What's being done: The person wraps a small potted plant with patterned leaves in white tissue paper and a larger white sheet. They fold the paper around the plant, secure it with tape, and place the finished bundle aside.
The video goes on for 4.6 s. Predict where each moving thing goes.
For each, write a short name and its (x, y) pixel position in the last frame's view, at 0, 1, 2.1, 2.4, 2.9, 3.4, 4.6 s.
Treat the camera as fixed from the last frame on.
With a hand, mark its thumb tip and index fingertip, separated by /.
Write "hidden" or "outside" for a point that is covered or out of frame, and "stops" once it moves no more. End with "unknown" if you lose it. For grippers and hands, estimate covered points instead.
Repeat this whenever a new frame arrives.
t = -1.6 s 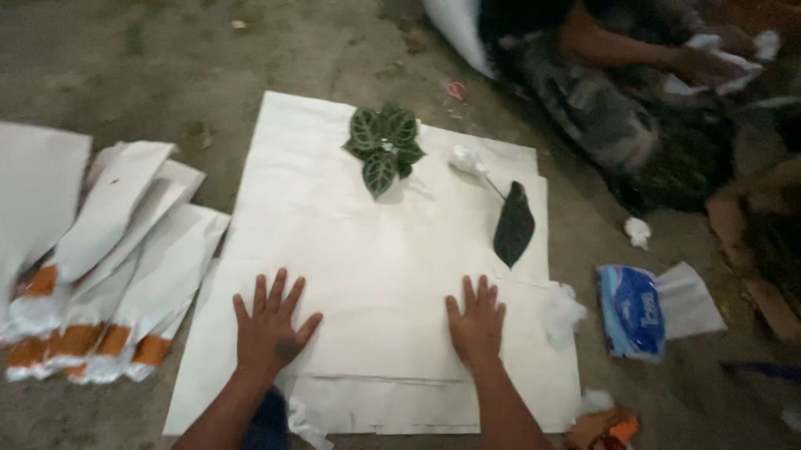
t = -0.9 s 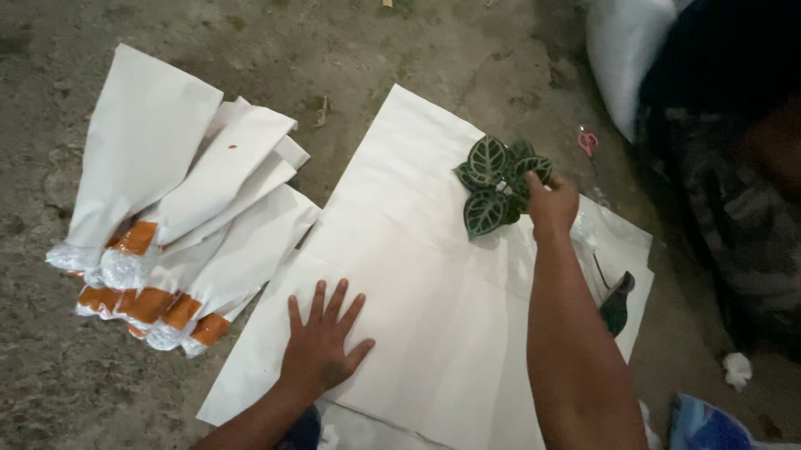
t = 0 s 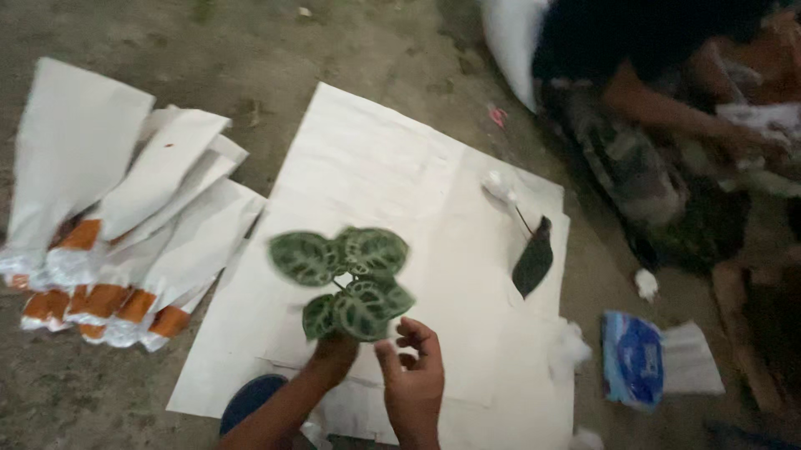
small plant with patterned leaves: (347, 285) (417, 322) (401, 335) (400, 333) (358, 285) (347, 294) (350, 283)
blue tissue pack: (632, 359) (632, 359) (632, 359) (632, 359) (632, 359) (632, 359) (543, 301)
white tissue sheet: (690, 359) (690, 359) (690, 359) (690, 359) (690, 359) (695, 380) (576, 311)
left hand: (368, 320)/(386, 322) (390, 346)/(381, 324) (386, 319)/(368, 318) (395, 378)/(381, 364) (366, 324)/(360, 304) (362, 327)/(354, 308) (367, 314)/(357, 304)
right hand: (380, 341)/(397, 320) (394, 373)/(408, 366) (417, 376)/(423, 379) (493, 340)/(508, 332) (559, 290)/(576, 290) (710, 355)/(718, 358) (570, 330)/(566, 322)

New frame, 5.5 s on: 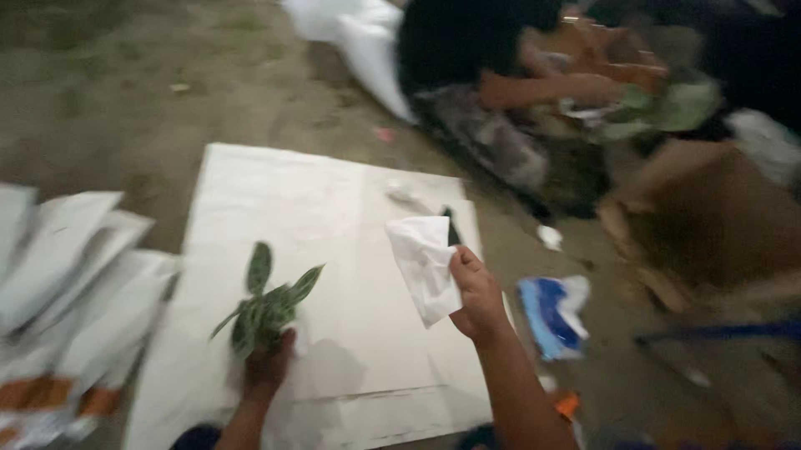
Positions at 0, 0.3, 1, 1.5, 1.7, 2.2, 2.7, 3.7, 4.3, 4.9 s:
small plant with patterned leaves: (265, 312) (248, 299) (262, 319) (269, 326) (270, 326) (356, 311) (364, 353) (357, 341) stops
white tissue sheet: (423, 266) (352, 292) (348, 313) (347, 306) (348, 306) (352, 289) (358, 269) stops
white tissue sheet: (573, 300) (573, 300) (573, 300) (573, 300) (573, 300) (573, 300) (573, 300) (573, 300) (573, 300) (576, 275)
left hand: (290, 334)/(284, 336) (274, 324)/(277, 321) (284, 339)/(295, 331) (292, 347)/(293, 336) (292, 343)/(295, 333) (333, 338)/(335, 316) (347, 325)/(347, 315) (331, 334)/(354, 311) (337, 336)/(353, 314) (322, 350)/(357, 330)
right hand: (455, 251)/(439, 247) (386, 290)/(371, 289) (387, 317)/(392, 311) (317, 364)/(314, 328) (320, 364)/(317, 329) (347, 355)/(347, 332) (352, 385)/(354, 370) (342, 395)/(359, 383) (340, 395)/(354, 375) (544, 288)/(560, 292)

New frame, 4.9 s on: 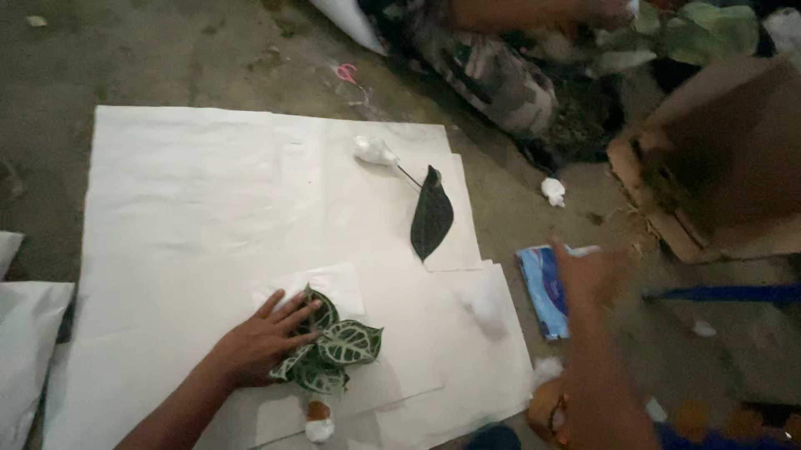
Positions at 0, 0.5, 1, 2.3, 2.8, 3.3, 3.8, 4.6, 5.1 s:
small plant with patterned leaves: (325, 352) (328, 348) (328, 352) (309, 371) (310, 372) (318, 369) (312, 367) (308, 367) (330, 358)
white tissue sheet: (581, 252) (587, 217) (291, 272) (275, 314) (267, 318) (280, 315) (284, 314) (293, 306) (310, 308)
left hand: (282, 364)/(324, 334) (292, 370)/(324, 333) (290, 370)/(319, 334) (295, 365)/(324, 316) (298, 366)/(323, 326) (292, 371)/(319, 333) (286, 376)/(315, 333) (296, 337)/(312, 324) (294, 360)/(320, 334)
right hand: (539, 262)/(556, 265) (592, 217)/(590, 226) (360, 247)/(348, 252) (336, 344)/(318, 329) (343, 352)/(337, 347) (318, 341)/(307, 335) (312, 339)/(299, 325) (325, 364)/(308, 336) (374, 352)/(371, 314)

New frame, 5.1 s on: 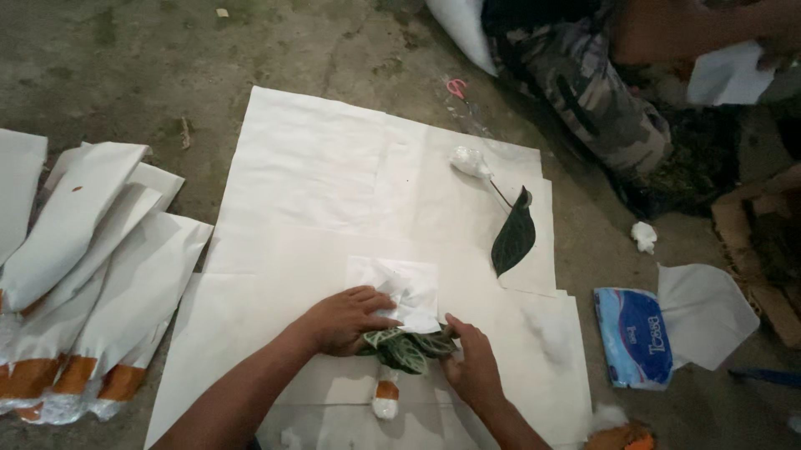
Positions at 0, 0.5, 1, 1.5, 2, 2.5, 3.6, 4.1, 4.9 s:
small plant with patterned leaves: (403, 350) (397, 358) (397, 359) (390, 356) (394, 353) (385, 361) (392, 350) (389, 351) (390, 342)
white tissue sheet: (403, 297) (402, 297) (404, 298) (405, 296) (405, 295) (402, 292) (389, 288) (419, 301) (419, 301)
left hand: (372, 342)/(399, 325) (372, 356)/(398, 328) (372, 354)/(396, 331) (375, 357)/(389, 334) (368, 355)/(388, 334) (371, 356)/(390, 333) (368, 359)/(378, 343) (372, 353)/(380, 337) (375, 353)/(402, 326)
right hand: (444, 356)/(448, 319) (436, 387)/(425, 376) (429, 376)/(411, 344) (426, 360)/(408, 351) (429, 338)/(409, 321) (416, 358)/(394, 347) (403, 315)/(402, 312) (393, 318)/(401, 315) (466, 304)/(482, 291)

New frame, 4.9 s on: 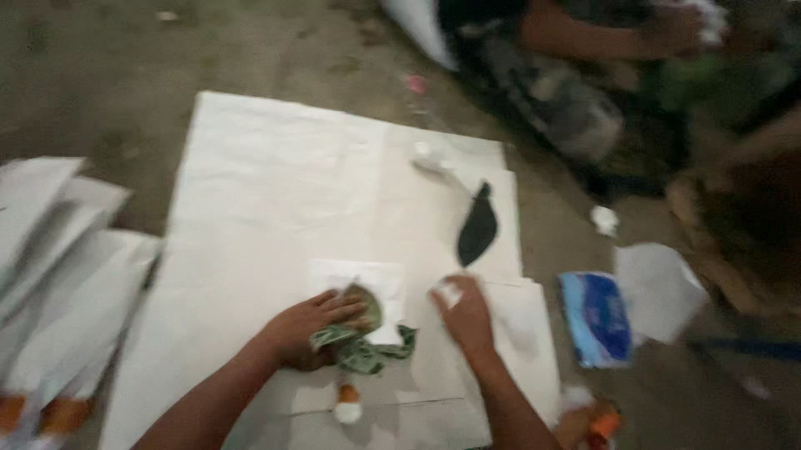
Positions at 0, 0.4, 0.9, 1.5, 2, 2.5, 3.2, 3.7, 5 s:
small plant with patterned leaves: (358, 344) (363, 344) (362, 341) (358, 351) (357, 350) (355, 351) (352, 363) (350, 351) (359, 341)
white tissue sheet: (658, 290) (658, 282) (408, 236) (354, 289) (369, 283) (354, 291) (360, 298) (361, 296) (378, 291)
left hand: (343, 356)/(369, 326) (346, 356)/(377, 324) (349, 351)/(372, 323) (344, 352)/(361, 328) (341, 353)/(358, 338) (342, 352)/(355, 340) (329, 364)/(337, 343) (319, 355)/(321, 339) (332, 342)/(343, 339)
right hand: (433, 297)/(448, 283) (667, 258)/(702, 250) (427, 239)/(416, 237) (373, 303)/(392, 264) (375, 335)/(369, 324) (372, 325)/(359, 309) (371, 351)/(344, 330) (371, 350)/(341, 336) (365, 314)/(365, 316)

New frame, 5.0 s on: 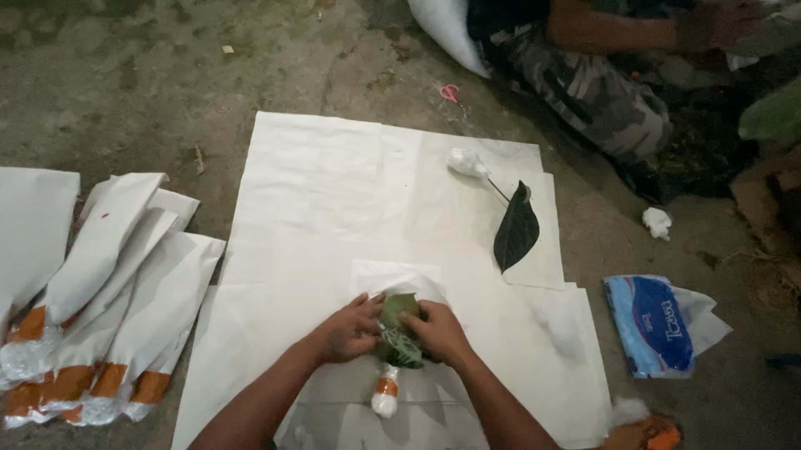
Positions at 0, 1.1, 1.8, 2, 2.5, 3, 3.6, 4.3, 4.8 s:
white tissue sheet: (701, 320) (701, 320) (701, 320) (701, 320) (701, 320) (701, 320) (701, 320) (701, 320) (633, 279)
left hand: (372, 341)/(382, 339) (373, 329)/(388, 312) (383, 343)/(392, 330) (384, 346)/(397, 327) (383, 348)/(381, 347) (384, 337)/(393, 317) (384, 353)/(404, 316) (381, 359)/(415, 327) (384, 353)/(412, 324)
right hand: (403, 316)/(403, 319) (402, 339)/(395, 322) (416, 347)/(405, 323) (408, 348)/(396, 324) (402, 331)/(405, 334) (404, 326)/(407, 333) (421, 345)/(414, 324) (532, 298)/(571, 276) (633, 307)/(638, 299)

